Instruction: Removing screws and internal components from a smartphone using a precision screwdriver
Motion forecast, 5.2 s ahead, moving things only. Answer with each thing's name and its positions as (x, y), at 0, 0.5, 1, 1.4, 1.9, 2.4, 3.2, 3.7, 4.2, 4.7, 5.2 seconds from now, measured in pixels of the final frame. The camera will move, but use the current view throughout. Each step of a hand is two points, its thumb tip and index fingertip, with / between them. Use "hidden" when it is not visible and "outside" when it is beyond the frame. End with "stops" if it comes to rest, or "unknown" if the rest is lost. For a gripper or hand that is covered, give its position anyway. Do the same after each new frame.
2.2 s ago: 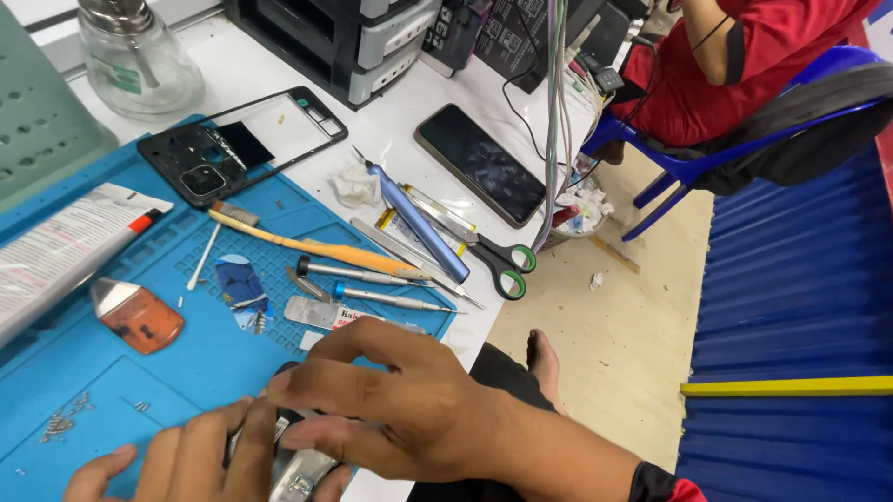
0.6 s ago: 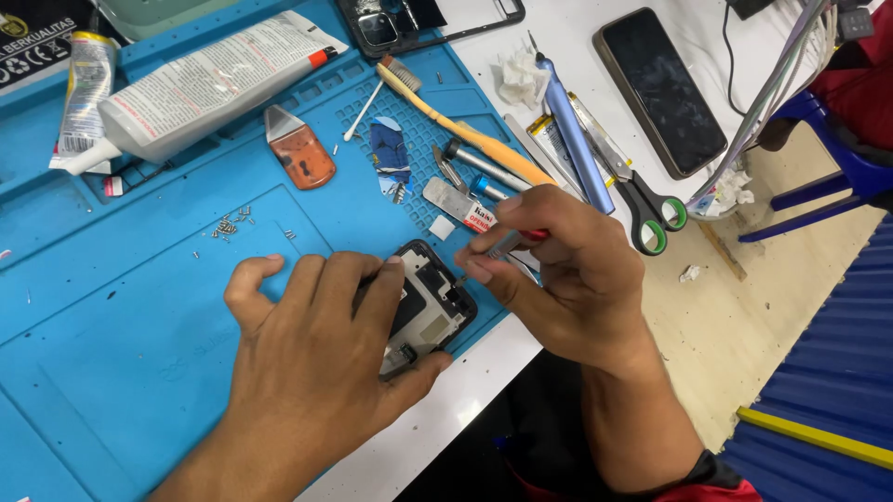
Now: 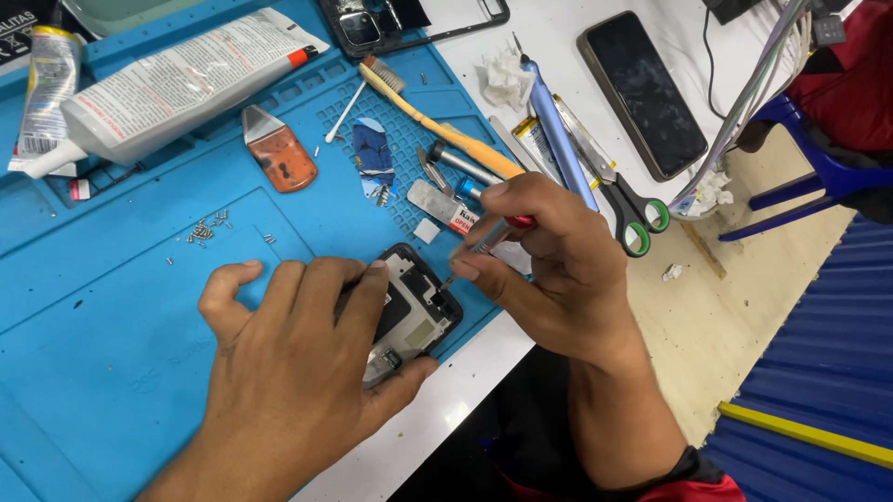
precision screwdriver with red cap: (486, 243) (487, 246) (482, 260) (487, 268) (482, 265) (491, 253) (492, 261) (494, 246) (494, 246) (479, 284) (491, 257)
left hand: (430, 363)/(380, 272) (416, 363)/(371, 287) (425, 352)/(372, 284) (421, 354)/(374, 287) (415, 358)/(376, 284) (414, 361)/(378, 281) (417, 358)/(377, 283) (419, 354)/(376, 279) (419, 356)/(375, 279) (421, 358)/(379, 281) (422, 364)/(383, 284)
right hand: (466, 264)/(496, 201) (471, 261)/(479, 204) (458, 272)/(466, 231) (461, 294)/(469, 232) (465, 279)/(469, 232) (470, 269)/(481, 214) (490, 270)/(479, 227) (476, 263)/(488, 206) (470, 264)/(488, 205) (464, 289)/(458, 255) (462, 272)/(488, 226)

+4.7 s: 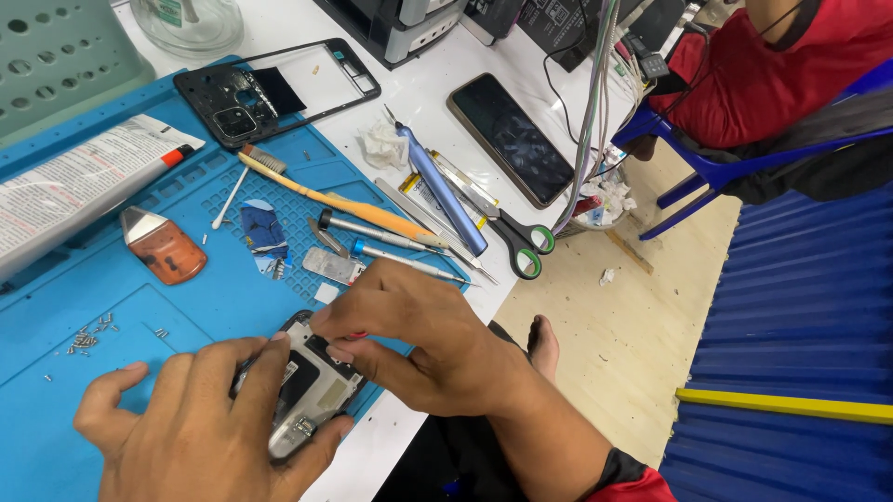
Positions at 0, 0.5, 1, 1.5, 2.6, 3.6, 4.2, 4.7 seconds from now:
precision screwdriver with red cap: (352, 339) (362, 311) (381, 293) (381, 284) (382, 284) (388, 298) (404, 280) (412, 266)
opened smartphone with exposed battery: (307, 388) (312, 383) (305, 378) (304, 378) (306, 376) (294, 385) (268, 423) (268, 423)
left hand: (339, 416)/(286, 349) (341, 422)/(288, 352) (353, 413)/(285, 340) (350, 415)/(284, 338) (351, 415)/(287, 337) (345, 394)/(292, 339) (199, 334)/(218, 354) (172, 326)/(183, 328)
right hand: (341, 345)/(325, 317) (342, 329)/(350, 286) (367, 307)/(387, 254) (367, 303)/(383, 236) (364, 309)/(385, 236) (372, 322)/(405, 251) (384, 305)/(439, 226) (395, 286)/(451, 211)

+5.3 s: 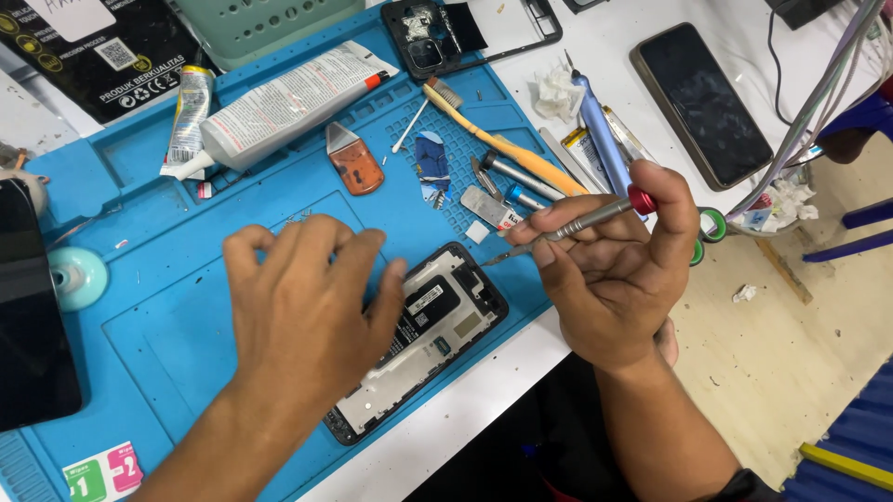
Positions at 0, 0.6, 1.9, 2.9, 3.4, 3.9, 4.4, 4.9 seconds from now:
precision screwdriver with red cap: (575, 227) (547, 231) (467, 252) (450, 218) (432, 225) (456, 207) (458, 219) (444, 229)
opened smartphone with exposed battery: (416, 340) (446, 316) (449, 326) (457, 319) (456, 334) (460, 320) (459, 326) (459, 331)
left hand: (395, 264)/(375, 250) (467, 367)/(415, 288) (470, 368)/(427, 286) (473, 349)/(415, 269) (465, 355)/(407, 273) (466, 359)/(416, 271) (467, 354)/(412, 283) (470, 353)/(409, 276)
right hand: (543, 244)/(639, 173) (513, 256)/(590, 186) (446, 269)/(493, 219) (420, 241)/(423, 181) (415, 242)/(400, 198) (431, 238)/(424, 169) (418, 262)/(422, 178) (437, 240)/(412, 203)

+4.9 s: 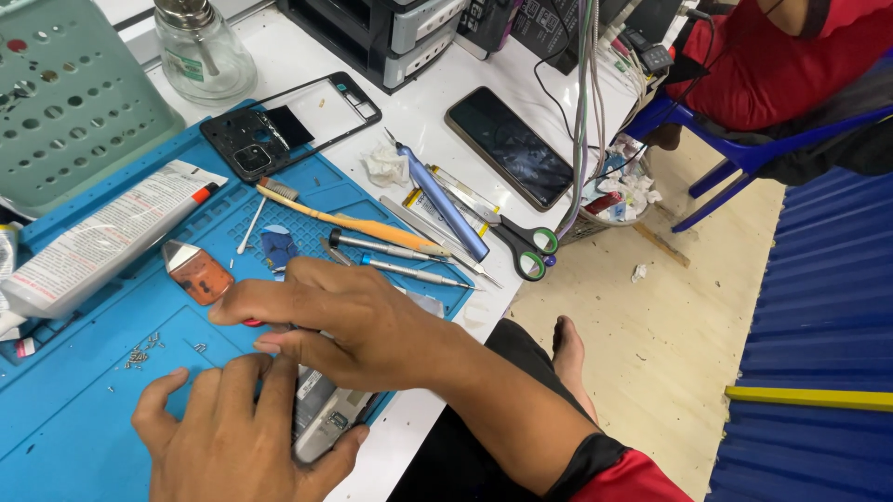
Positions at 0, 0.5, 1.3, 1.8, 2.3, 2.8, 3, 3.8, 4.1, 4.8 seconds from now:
precision screwdriver with red cap: (268, 328) (283, 321) (287, 296) (288, 303) (293, 295) (293, 296) (297, 296) (305, 297) (309, 292) (318, 283)
opened smartphone with exposed battery: (325, 411) (326, 409) (330, 399) (328, 399) (330, 400) (331, 398) (327, 396) stops
right hand: (262, 340)/(227, 315) (256, 354)/(230, 296) (273, 321)/(252, 262) (286, 321)/(254, 279) (272, 336)/(262, 264) (284, 321)/(262, 265) (273, 332)/(267, 266) (303, 318)/(283, 265) (291, 324)/(290, 255) (295, 314)/(303, 240)

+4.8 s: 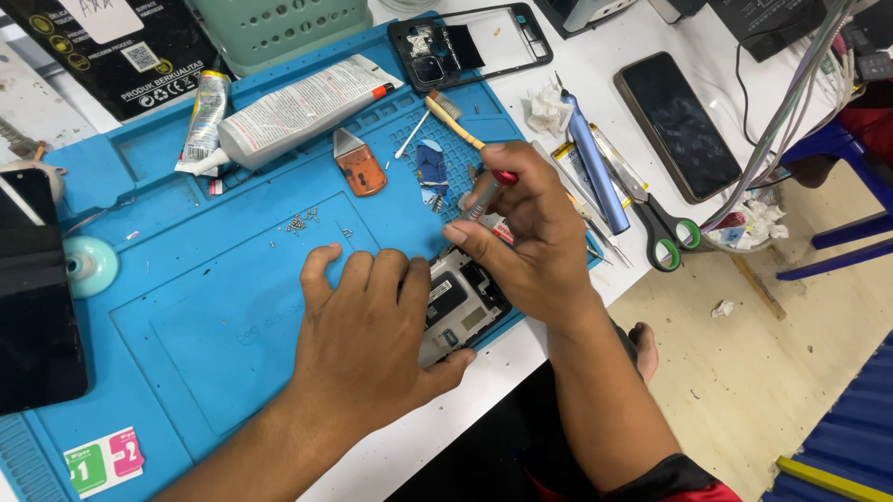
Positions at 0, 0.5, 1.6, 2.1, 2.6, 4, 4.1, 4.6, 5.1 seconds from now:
precision screwdriver with red cap: (483, 204) (485, 203) (495, 203) (506, 200) (514, 191) (441, 246) (431, 250) stops
opened smartphone with exposed battery: (452, 308) (453, 307) (450, 309) (422, 327) stops
left hand: (471, 355)/(416, 283) (471, 355)/(416, 285) (443, 298)/(416, 270) (367, 246)/(381, 263) (338, 236)/(339, 245) (454, 376)/(381, 307) stops
right hand: (448, 228)/(487, 157) (459, 225)/(488, 159) (470, 225)/(512, 147) (480, 215)/(548, 141) (487, 203)/(555, 133) (418, 267)/(442, 212) (411, 273)/(435, 218) (416, 267)/(417, 217) (413, 270)/(419, 222)

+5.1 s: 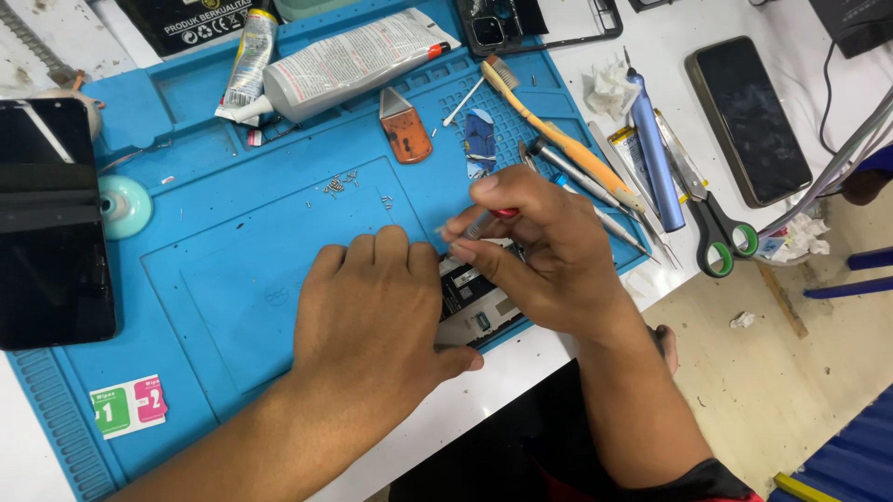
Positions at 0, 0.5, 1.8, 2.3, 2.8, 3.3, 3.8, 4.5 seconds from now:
precision screwdriver with red cap: (481, 224) (483, 239) (485, 222) (476, 227) (492, 229) (485, 229) (494, 221) (501, 216)
left hand: (481, 359)/(415, 281) (475, 362)/(411, 279) (461, 368)/(378, 291) (467, 359)/(369, 283) (477, 352)/(374, 288) (475, 353)/(381, 289) stops
right hand: (460, 246)/(478, 194) (466, 250)/(474, 222) (465, 240)/(469, 193) (453, 244)/(457, 198) (458, 261)/(477, 189) (479, 250)/(462, 194) (489, 241)/(475, 187) (472, 252)/(488, 174)

